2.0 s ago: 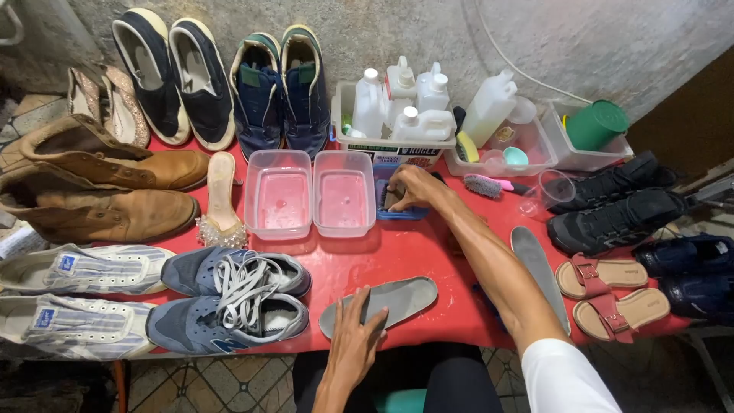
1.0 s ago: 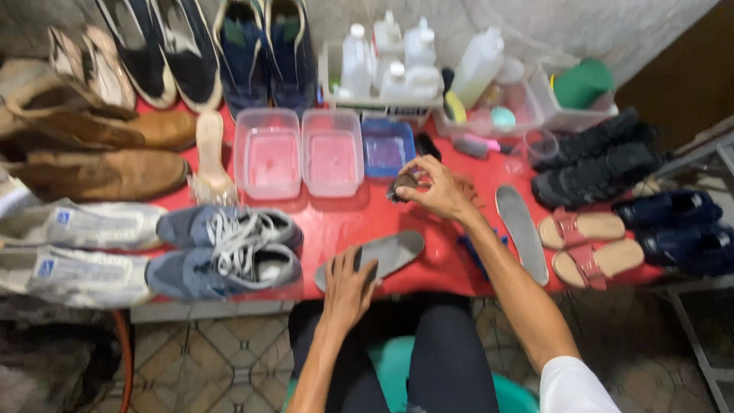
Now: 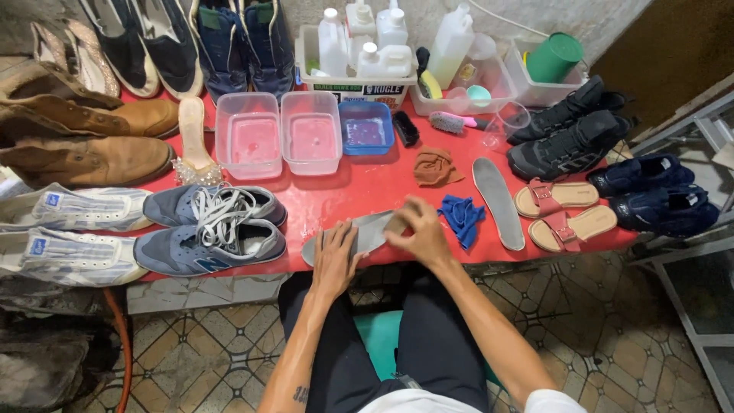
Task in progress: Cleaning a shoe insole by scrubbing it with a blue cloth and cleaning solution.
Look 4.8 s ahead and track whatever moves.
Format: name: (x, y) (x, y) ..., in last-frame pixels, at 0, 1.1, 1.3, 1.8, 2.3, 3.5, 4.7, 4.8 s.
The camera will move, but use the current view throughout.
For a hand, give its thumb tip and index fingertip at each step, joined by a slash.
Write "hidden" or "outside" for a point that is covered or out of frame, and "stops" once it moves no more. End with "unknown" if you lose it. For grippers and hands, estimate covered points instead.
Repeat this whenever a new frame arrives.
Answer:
wooden scrub brush: (398, 224) (377, 228) (372, 228) (393, 218) (406, 210) (382, 233) (414, 214) (395, 230)
left hand: (367, 252)/(356, 229) (366, 255)/(356, 241) stops
right hand: (386, 236)/(396, 214) (363, 241)/(379, 217) (358, 238)/(374, 219) (377, 224)/(391, 207) (393, 224)/(402, 204) (370, 245)/(378, 227) (401, 226)/(411, 206) (380, 252)/(384, 229)

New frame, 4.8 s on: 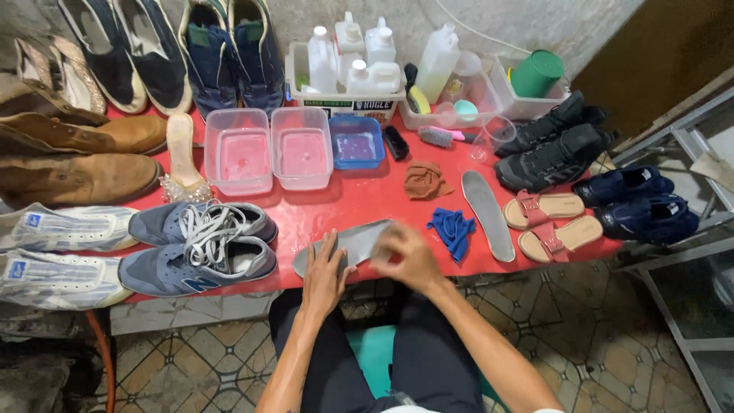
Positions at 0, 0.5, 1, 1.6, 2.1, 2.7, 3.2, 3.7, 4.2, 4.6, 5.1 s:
wooden scrub brush: (387, 244) (378, 230) (369, 230) (351, 237) (351, 237) (377, 237) (383, 237) (385, 231) (376, 245) (395, 234) (398, 232)
left hand: (356, 266)/(346, 253) (356, 264)/(345, 251) (355, 265)/(340, 260) (354, 266)/(339, 255) (352, 267)/(341, 254) (355, 265)/(349, 248) (354, 264)/(349, 251) (351, 262)/(348, 249) (351, 261)/(350, 251) (337, 257)/(340, 249) (352, 249)/(348, 222)
right hand: (372, 267)/(376, 243) (364, 234)/(378, 219) (353, 237)/(371, 221) (339, 243)/(352, 225) (338, 244)/(349, 228) (368, 258)/(370, 234) (375, 260)/(375, 237) (374, 246)/(378, 226) (368, 271)/(366, 248) (387, 251)/(388, 229) (393, 254)/(389, 230)

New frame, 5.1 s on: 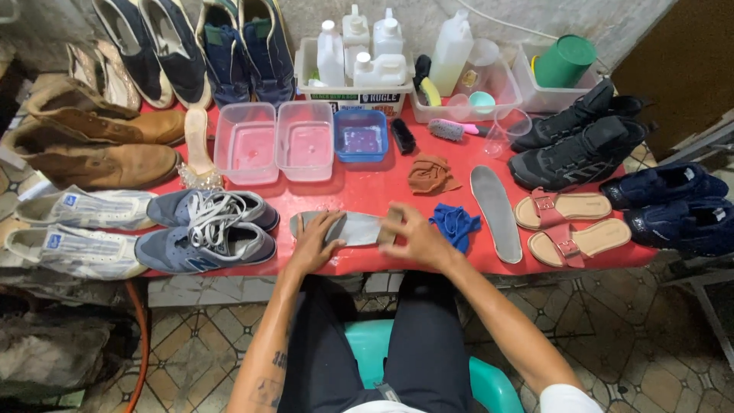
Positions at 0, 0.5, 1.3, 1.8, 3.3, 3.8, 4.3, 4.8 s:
wooden scrub brush: (390, 227) (387, 236) (369, 231) (369, 229) (384, 210) (382, 212) (378, 217) (380, 209)
left hand: (346, 242)/(345, 215) (347, 242)/(347, 214) (358, 265)/(341, 246) stops
right hand: (384, 250)/(381, 225) (381, 256)/(382, 233) (355, 245)/(363, 226) (355, 239)/(363, 223) (367, 224)/(383, 205) (377, 226)/(380, 206) (372, 228)/(374, 210) (373, 227)/(376, 203)

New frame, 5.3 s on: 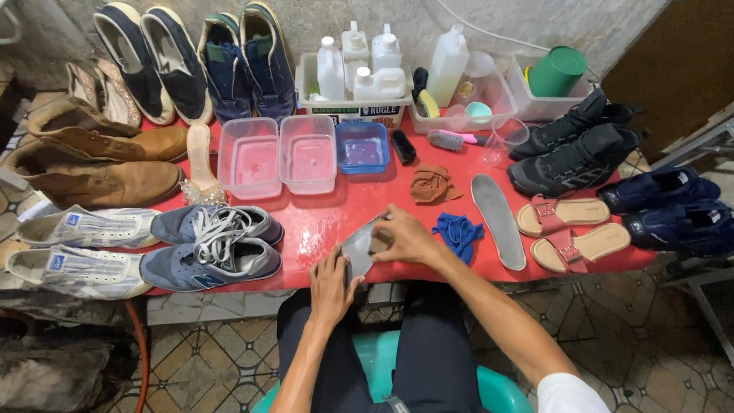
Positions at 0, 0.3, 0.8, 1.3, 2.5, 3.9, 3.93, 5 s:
wooden scrub brush: (381, 239) (380, 230) (391, 226) (393, 218) (395, 222) (383, 217) (380, 221) (367, 238)
right hand: (376, 262)/(375, 237) (371, 250)/(372, 225) (382, 249)/(384, 224) (384, 239)/(388, 217) (386, 243)/(390, 219) (372, 234)/(378, 210) (370, 240)/(375, 215) (356, 253)/(363, 230)

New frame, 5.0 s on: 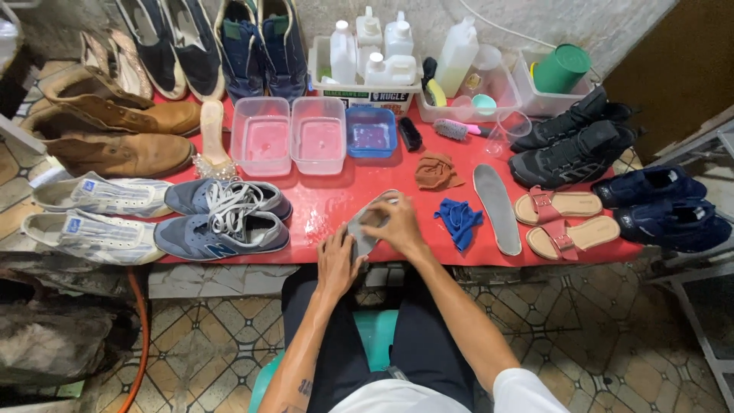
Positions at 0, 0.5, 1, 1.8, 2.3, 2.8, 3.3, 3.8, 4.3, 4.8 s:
wooden scrub brush: (374, 217) (368, 221) (367, 222) (389, 203) (388, 209) (390, 209) (390, 210) (392, 194) (399, 187) (377, 170)
left hand: (367, 257)/(353, 242) (368, 254)/(354, 240) (368, 257)/(354, 241) (369, 256)/(354, 241) (369, 253)/(355, 238) (367, 256)/(354, 238) (368, 256)/(354, 238) (367, 256)/(354, 238) (357, 255)/(352, 235) (351, 254)/(350, 231)
right hand: (363, 231)/(370, 209) (354, 230)/(364, 211) (360, 236)/(362, 214) (384, 218)/(384, 201) (386, 216)/(388, 200) (385, 218)/(390, 202) (390, 208)/(394, 199) (385, 209)/(390, 186) (383, 201)/(420, 161) (361, 178)/(409, 142)

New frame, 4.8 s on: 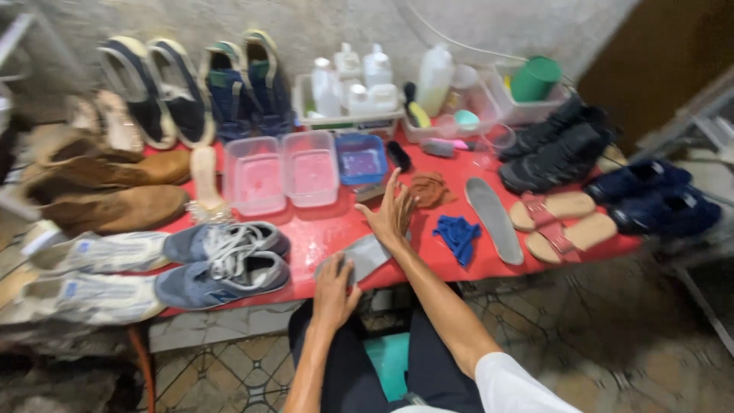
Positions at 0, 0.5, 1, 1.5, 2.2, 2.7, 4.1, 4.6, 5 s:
grey shoe insole: (361, 257) (367, 260) (354, 263) (354, 258) (375, 269) (375, 269) (359, 263) (360, 255) (358, 256)
blue cloth: (456, 235) (449, 233) (375, 234) (349, 259) (369, 247) (383, 268) (374, 237) (351, 259) (383, 247)
left hand: (355, 285)/(351, 262) (354, 285)/(352, 263) (352, 276)/(351, 261) (351, 276)/(348, 263) (325, 251)/(319, 260) (342, 267)/(344, 259) (345, 270)/(339, 255) (345, 277)/(340, 262) (350, 273)/(339, 257)
right hand: (356, 207)/(399, 168) (452, 245)/(453, 223) (382, 234)/(383, 217) (360, 265)/(359, 255) (419, 218)/(420, 216) (432, 253)/(432, 243) (382, 252)/(370, 227) (360, 271)/(343, 257) (391, 257)/(378, 241)

